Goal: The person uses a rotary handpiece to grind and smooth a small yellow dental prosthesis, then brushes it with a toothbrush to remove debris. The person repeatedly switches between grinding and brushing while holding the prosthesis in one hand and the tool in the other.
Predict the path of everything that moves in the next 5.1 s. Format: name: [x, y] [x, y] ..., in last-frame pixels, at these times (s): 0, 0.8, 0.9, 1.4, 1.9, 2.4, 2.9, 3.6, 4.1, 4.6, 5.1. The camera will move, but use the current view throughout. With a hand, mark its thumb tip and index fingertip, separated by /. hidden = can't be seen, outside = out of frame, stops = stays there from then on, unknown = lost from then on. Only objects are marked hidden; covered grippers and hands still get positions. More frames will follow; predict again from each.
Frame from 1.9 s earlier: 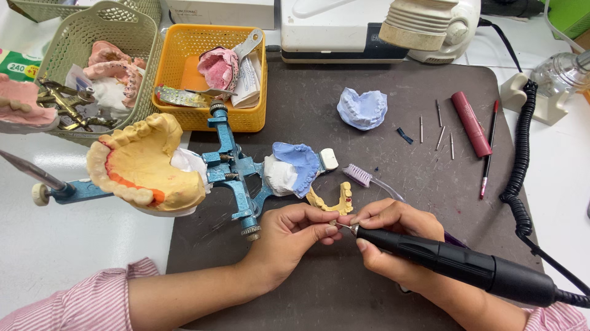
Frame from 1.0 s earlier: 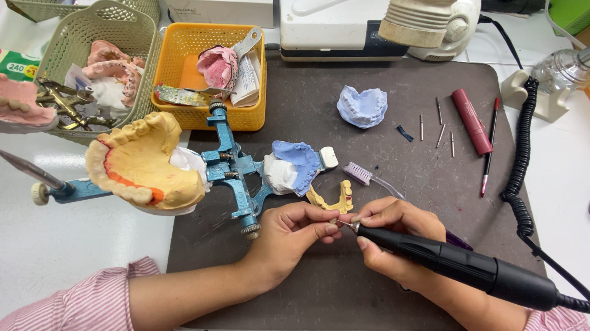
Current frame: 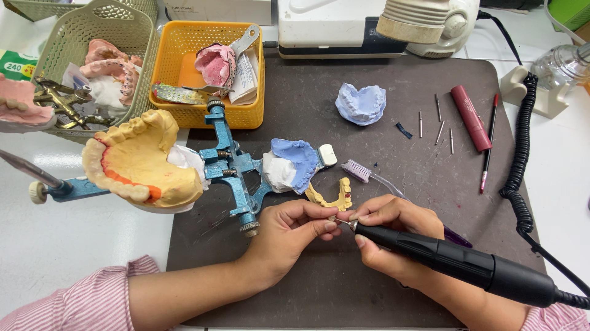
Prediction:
right hand: [360, 238]/[367, 224] [360, 239]/[365, 225] [361, 238]/[365, 223] [374, 230]/[377, 214] [365, 239]/[362, 219] [361, 241]/[357, 221] stops

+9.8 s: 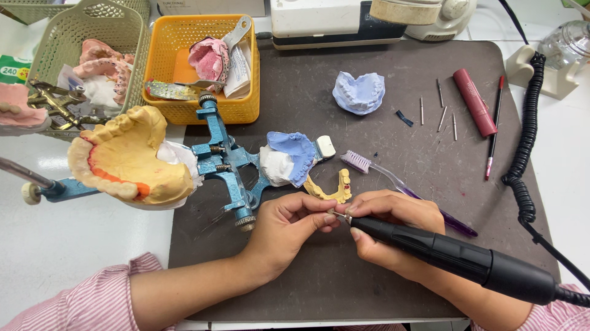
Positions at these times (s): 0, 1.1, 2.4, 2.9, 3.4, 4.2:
left hand: [326, 215]/[336, 205] [327, 218]/[324, 213] stops

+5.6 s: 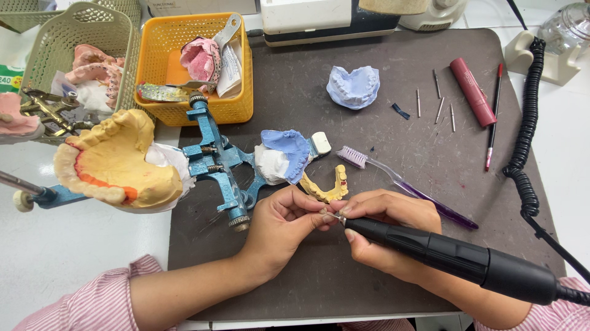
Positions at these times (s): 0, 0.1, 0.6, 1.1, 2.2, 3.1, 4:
black rotary handpiece: [450, 255] [449, 255] [450, 254] [451, 255] [450, 256] [452, 251] [427, 231]
tiny dental prosthesis: [323, 211] [323, 211] [323, 211] [323, 210] [323, 211] [324, 208] [325, 200]
left hand: [320, 213]/[319, 208] [321, 213]/[319, 209] [321, 212]/[319, 208] [321, 211]/[319, 207] [321, 211]/[321, 207] [321, 209]/[321, 205] [320, 204]/[328, 185]
right hand: [351, 232]/[349, 214] [353, 233]/[349, 213] [351, 231]/[350, 212] [350, 231]/[350, 212] [351, 232]/[349, 213] [355, 229]/[350, 211] [349, 216]/[346, 199]

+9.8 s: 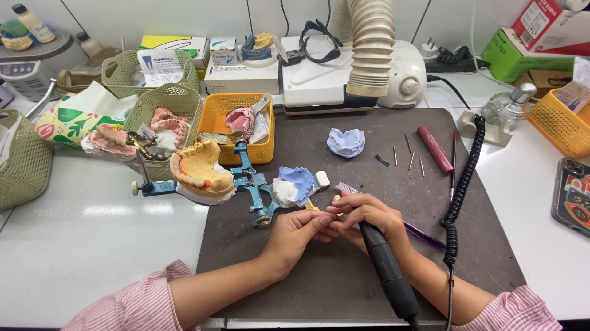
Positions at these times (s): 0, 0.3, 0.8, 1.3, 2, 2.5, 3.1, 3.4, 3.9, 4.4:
black rotary handpiece: [386, 267] [381, 272] [387, 270] [393, 269] [395, 269] [397, 269] [402, 251] [406, 239] [383, 244] [382, 239]
tiny dental prosthesis: [336, 217] [330, 217] hidden hidden hidden hidden [350, 203] [350, 193] [332, 190] [332, 192]
blue articulator with mounted dental casts: [238, 180] [238, 180] [238, 180] [239, 182] [233, 178] [207, 168] stops
small yellow dental arch model: [321, 205] [321, 205] [321, 205] [321, 205] [321, 205] [321, 205] [321, 205] [335, 192] [329, 175] [329, 175]
left hand: [325, 216]/[338, 221] [326, 215]/[338, 224] [291, 264]/[305, 252] [254, 197]/[251, 185] [253, 191]/[251, 192] [222, 174]/[227, 177] [305, 235]/[311, 212] [329, 208]/[332, 182] [324, 188]/[341, 187] [326, 195]/[336, 189]
right hand: [337, 225]/[346, 226] [336, 229]/[347, 226] [342, 228]/[354, 228] [345, 224]/[357, 226] [347, 223]/[360, 226] [347, 224]/[360, 227] [353, 210]/[366, 211] [355, 200]/[366, 200] [337, 196]/[357, 203] [337, 199]/[354, 202]

